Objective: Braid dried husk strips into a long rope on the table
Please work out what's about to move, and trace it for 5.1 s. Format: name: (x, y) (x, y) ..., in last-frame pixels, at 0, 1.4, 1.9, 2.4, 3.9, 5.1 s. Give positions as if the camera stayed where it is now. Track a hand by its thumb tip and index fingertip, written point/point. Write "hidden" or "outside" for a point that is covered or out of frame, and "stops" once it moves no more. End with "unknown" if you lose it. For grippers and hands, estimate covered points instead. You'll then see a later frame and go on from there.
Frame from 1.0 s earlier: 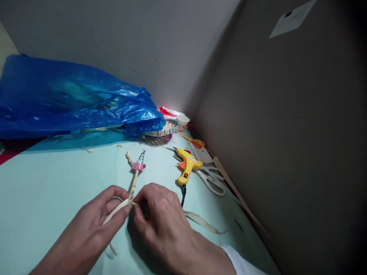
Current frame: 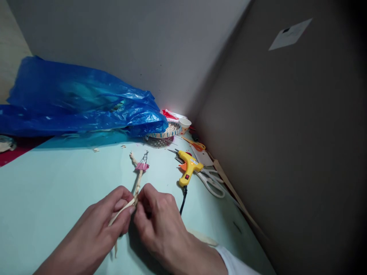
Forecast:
left hand: (142, 204)/(130, 214) (137, 213)/(129, 241) unknown
right hand: (137, 207)/(142, 212) (137, 205)/(135, 207) (134, 206)/(137, 202) (139, 208)/(140, 203) (146, 209)/(145, 216) (143, 219)/(141, 226)

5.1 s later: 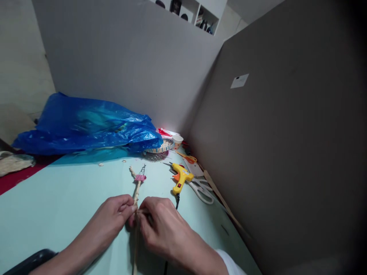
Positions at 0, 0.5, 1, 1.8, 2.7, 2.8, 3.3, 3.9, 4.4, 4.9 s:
left hand: (140, 208)/(132, 218) (142, 208)/(134, 214) (140, 208)/(135, 216) (137, 206)/(133, 199) (131, 209)/(119, 228) (133, 208)/(121, 230) (121, 235)/(132, 236) (133, 205)/(129, 215) (141, 214)/(132, 224) (141, 214)/(130, 230)
right hand: (141, 218)/(139, 225) (120, 242)/(117, 227) (116, 240)/(115, 233) (129, 222)/(129, 226) (133, 211)/(140, 226) (134, 210)/(138, 226) (129, 209)/(122, 221) (132, 210)/(123, 230) (133, 216)/(129, 218) (137, 220)/(134, 208)

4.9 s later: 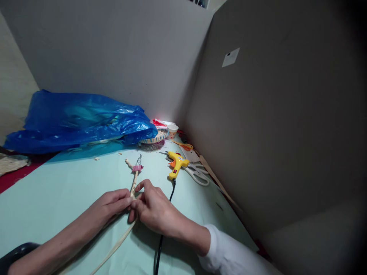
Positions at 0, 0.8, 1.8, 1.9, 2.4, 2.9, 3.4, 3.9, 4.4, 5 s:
braided husk strips: (132, 192) (131, 197) (128, 195) (128, 196) (128, 195) (129, 194) (128, 196) (129, 199) (130, 199) (127, 196)
left hand: (137, 199)/(129, 213) (133, 202)/(126, 213) (132, 205)/(125, 219) (130, 204)/(124, 221) (133, 200)/(125, 216) (125, 218)/(132, 224) (130, 196)/(123, 208) (137, 204)/(134, 206) (134, 204)/(125, 215) (132, 206)/(130, 213)
right hand: (134, 205)/(131, 194) (129, 237)/(126, 227) (126, 203)/(135, 214) (128, 201)/(138, 212) (129, 200)/(127, 217) (127, 202)/(136, 215) (128, 202)/(124, 219) (136, 210)/(130, 218) (132, 224)/(125, 219) (126, 202)/(124, 208)

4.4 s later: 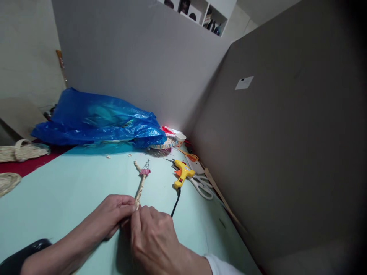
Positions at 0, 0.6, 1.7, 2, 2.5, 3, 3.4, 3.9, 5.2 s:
left hand: (142, 206)/(131, 216) (142, 208)/(138, 215) (140, 222)/(130, 239) (138, 234)/(138, 243) (142, 207)/(137, 211) (142, 209)/(136, 214) (140, 215)/(128, 223) (141, 214)/(130, 222) (139, 220)/(130, 225)
right hand: (137, 227)/(132, 220) (135, 203)/(133, 209) (138, 211)/(145, 224) (137, 214)/(148, 224) (130, 211)/(122, 228) (138, 211)/(129, 228) (135, 220)/(137, 225) (126, 242)/(121, 235) (134, 214)/(137, 224)

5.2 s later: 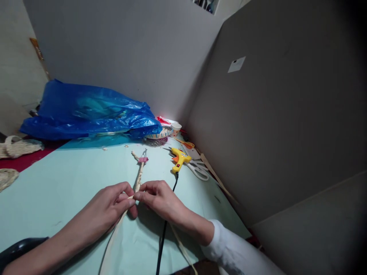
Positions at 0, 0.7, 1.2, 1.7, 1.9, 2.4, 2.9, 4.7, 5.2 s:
braided husk strips: (138, 187) (136, 187) (137, 186) (137, 186) (139, 188) (137, 191) (135, 190) hidden (125, 155)
left hand: (141, 200)/(133, 205) (138, 201)/(131, 216) (139, 218)/(141, 223) (144, 191)/(140, 197) (146, 195)/(132, 208) (137, 201)/(130, 208) (138, 200)/(129, 209) unknown
right hand: (135, 196)/(139, 204) (138, 195)/(142, 206) (134, 197)/(137, 202) (132, 197)/(135, 192) (135, 201)/(141, 190) (131, 223)/(132, 216) (120, 227)/(129, 224) (142, 160)/(147, 152) (141, 160)/(148, 151)

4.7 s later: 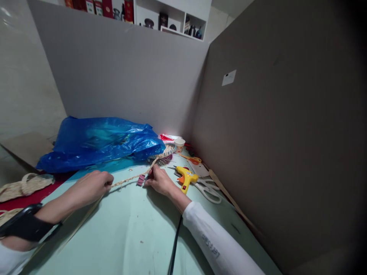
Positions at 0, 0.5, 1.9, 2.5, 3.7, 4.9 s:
braided husk strips: hidden (128, 181) (137, 172) (137, 178) (140, 174) (141, 177)
right hand: (145, 184)/(151, 175) (145, 185)/(151, 174) (145, 184)/(150, 175) (145, 183)/(144, 178) (148, 179)/(147, 184) (146, 179)/(144, 174)

